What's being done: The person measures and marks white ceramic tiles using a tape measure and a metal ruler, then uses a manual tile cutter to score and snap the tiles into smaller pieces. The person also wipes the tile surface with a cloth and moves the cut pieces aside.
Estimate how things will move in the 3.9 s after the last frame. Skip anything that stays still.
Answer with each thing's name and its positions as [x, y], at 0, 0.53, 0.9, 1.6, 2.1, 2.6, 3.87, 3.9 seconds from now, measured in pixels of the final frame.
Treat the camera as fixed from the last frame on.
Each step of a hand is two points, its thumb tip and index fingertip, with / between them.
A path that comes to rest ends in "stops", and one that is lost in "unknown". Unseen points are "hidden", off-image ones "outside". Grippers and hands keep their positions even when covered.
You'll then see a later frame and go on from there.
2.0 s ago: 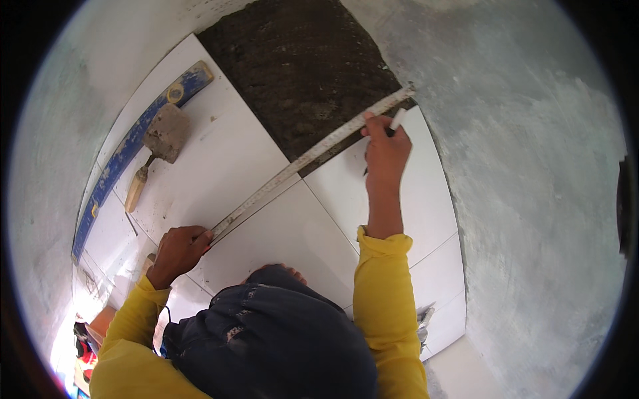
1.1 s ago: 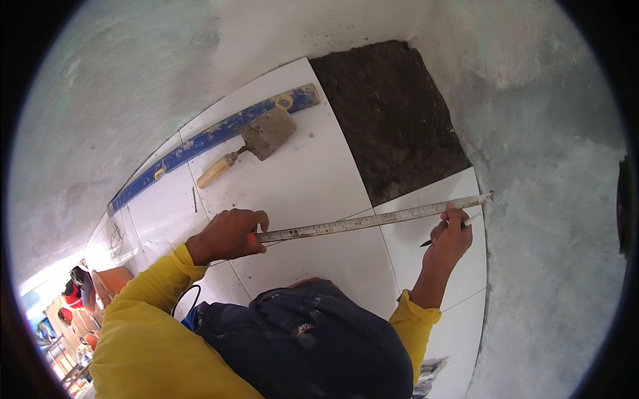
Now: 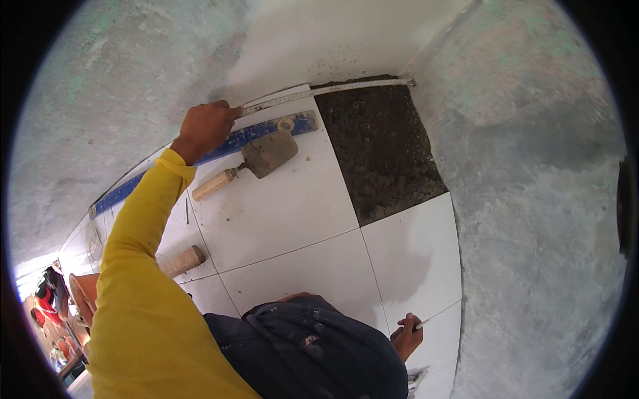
tape measure: [236, 113] [243, 106] [244, 106] [244, 108] [244, 107] [244, 106] [316, 223] [330, 237]
black pen with white cap: [416, 327] [412, 330] [412, 330] [412, 329] [412, 326] [411, 326] outside outside
left hand: [228, 121]/[239, 112] [234, 114]/[245, 106] [234, 116]/[246, 107] [234, 116]/[246, 108] [235, 115]/[245, 107] [234, 115]/[245, 107] [311, 226]/[320, 218] [324, 238]/[333, 232]
right hand: [411, 315]/[407, 318] [408, 318]/[405, 321] [406, 318]/[404, 322] [407, 316]/[404, 320] [406, 315]/[404, 319] [405, 315]/[402, 318] outside outside

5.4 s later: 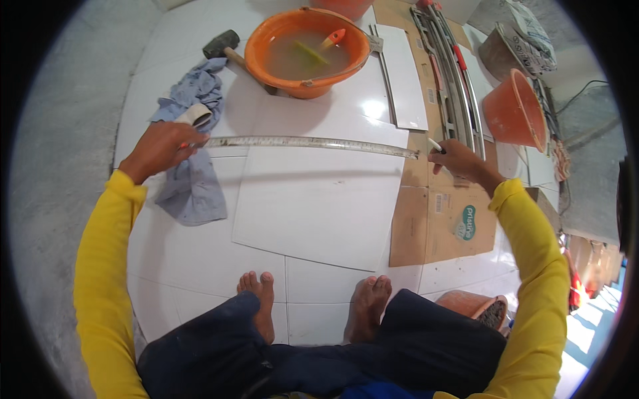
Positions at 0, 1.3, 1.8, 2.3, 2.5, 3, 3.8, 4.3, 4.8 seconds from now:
tape measure: [192, 145] [224, 147] [220, 143] [222, 143] [223, 143] stops
black pen with white cap: [439, 149] [433, 184] [424, 152] [425, 147] [425, 145] [397, 129] [325, 120] stops
left hand: [190, 151]/[202, 138] [222, 154]/[230, 143] [216, 150]/[226, 139] [218, 148]/[227, 138] stops
right hand: [432, 157]/[435, 162] [420, 180]/[421, 180] [409, 146]/[412, 149] [410, 141]/[414, 145] [410, 139]/[414, 145] [407, 110]/[386, 120] [313, 124]/[312, 125] stops

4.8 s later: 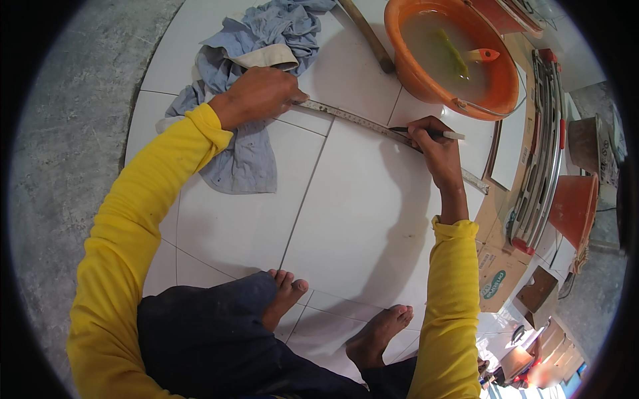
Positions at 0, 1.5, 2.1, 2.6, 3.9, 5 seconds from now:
tape measure: [297, 100] [282, 133] [244, 267] [242, 268] [251, 265] [251, 264]
black pen with white cap: [427, 133] [491, 193] [497, 273] [463, 278] [345, 301] [345, 302]
left hand: [286, 106]/[302, 98] [272, 140]/[290, 133] [237, 279]/[246, 269] [237, 281]/[248, 268] [243, 274]/[247, 265] [242, 271]/[247, 264]
right hand: [414, 131]/[409, 130] [480, 176]/[475, 172] [492, 247]/[484, 240] [456, 260]/[449, 253] [338, 294]/[338, 292] [336, 296]/[338, 291]

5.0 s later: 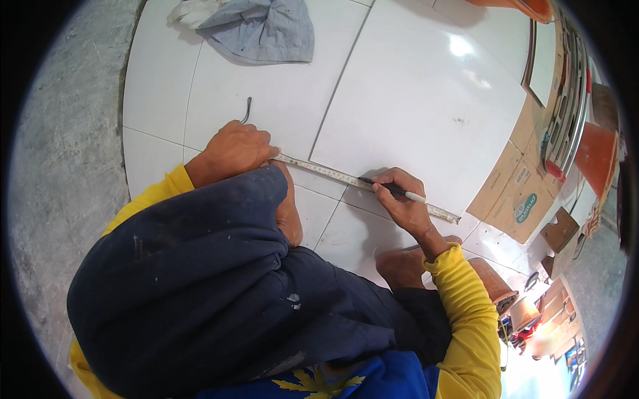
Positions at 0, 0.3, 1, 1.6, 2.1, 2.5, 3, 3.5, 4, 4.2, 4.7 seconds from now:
tape measure: [273, 156] [273, 155] [273, 161] [186, 87] [207, 72] [189, 75] stops
black pen with white cap: [392, 189] [392, 188] [432, 165] [402, 70] [331, 36] stops
large white square tile: [422, 110] [422, 110] [422, 110] [422, 110] [422, 110] [421, 102] [435, 99] [442, 126] hidden hidden hidden
left hand: [264, 160]/[269, 153] [264, 160]/[268, 154] [266, 160]/[272, 156] [204, 72]/[183, 67] [217, 49]/[196, 52] [347, 181]/[347, 194] [342, 186]/[353, 188] [334, 218]/[345, 228] unknown
right hand: [376, 188]/[378, 183] [378, 186]/[379, 182] [423, 154]/[414, 154] [410, 81]/[403, 61] [454, 77]/[465, 65] [451, 47]/[465, 36] [468, 48]/[483, 42] [574, 227]/[584, 149] unknown

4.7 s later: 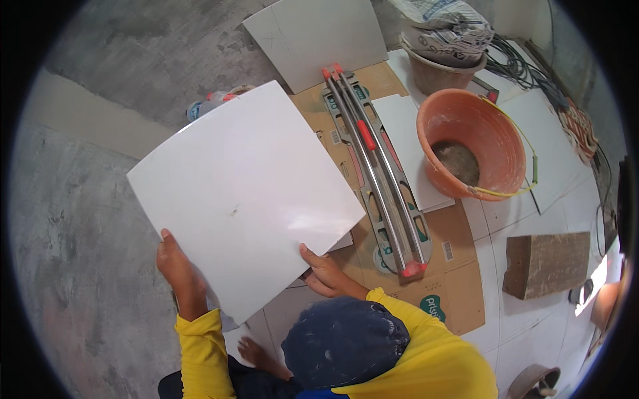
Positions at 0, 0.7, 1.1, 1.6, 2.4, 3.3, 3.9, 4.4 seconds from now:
large white square tile: [245, 199] [292, 203] [306, 200] [316, 193] [350, 207] [332, 199] [334, 194] [332, 180]
stacked buckets holding plastic bottles: [222, 102] [222, 102] [222, 102] [222, 102] [211, 146] [200, 156] stops
orange bucket of water with brush: [226, 229] [226, 229] [226, 229] [226, 229] [226, 229] [223, 229] [214, 236] [214, 236]
left hand: [163, 230]/[179, 228] [222, 214]/[234, 214] [244, 202]/[254, 204] [230, 168]/[235, 176] [190, 170]/[186, 162] [202, 221]/[209, 220] [240, 244]/[240, 225] [278, 207]/[286, 218]
right hand: [301, 244]/[292, 238] [340, 247]/[334, 243] [351, 246]/[345, 243] [359, 245]/[354, 243] [381, 254]/[374, 251] [374, 247]/[367, 245] [360, 238]/[358, 234] [353, 226]/[351, 223]

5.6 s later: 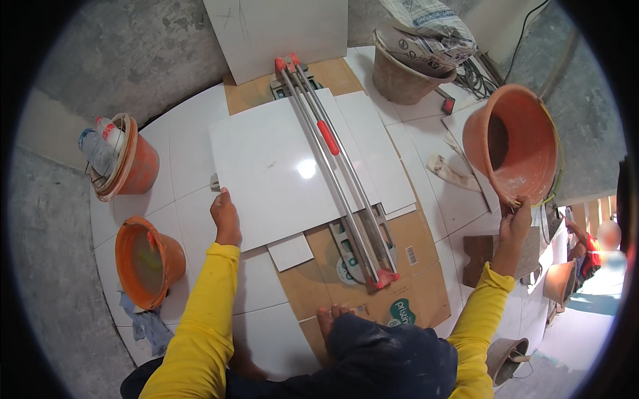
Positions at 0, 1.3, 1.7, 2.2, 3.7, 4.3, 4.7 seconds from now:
empty orange bucket with yellow handle: [511, 146] [494, 164] stops
white tile offcut strip: [379, 152] [372, 151] [383, 146] [379, 144] [373, 153] [405, 182] [409, 190]
white tile offcut strip: [401, 211] [401, 211] [401, 211] [401, 211] [385, 204] [398, 201] [402, 211]
right hand: [519, 196]/[513, 195] [383, 216]/[394, 189] [410, 206]/[420, 181] [389, 200]/[413, 167] [391, 180]/[410, 182] [428, 202]/[433, 210] [429, 221]/[437, 222]

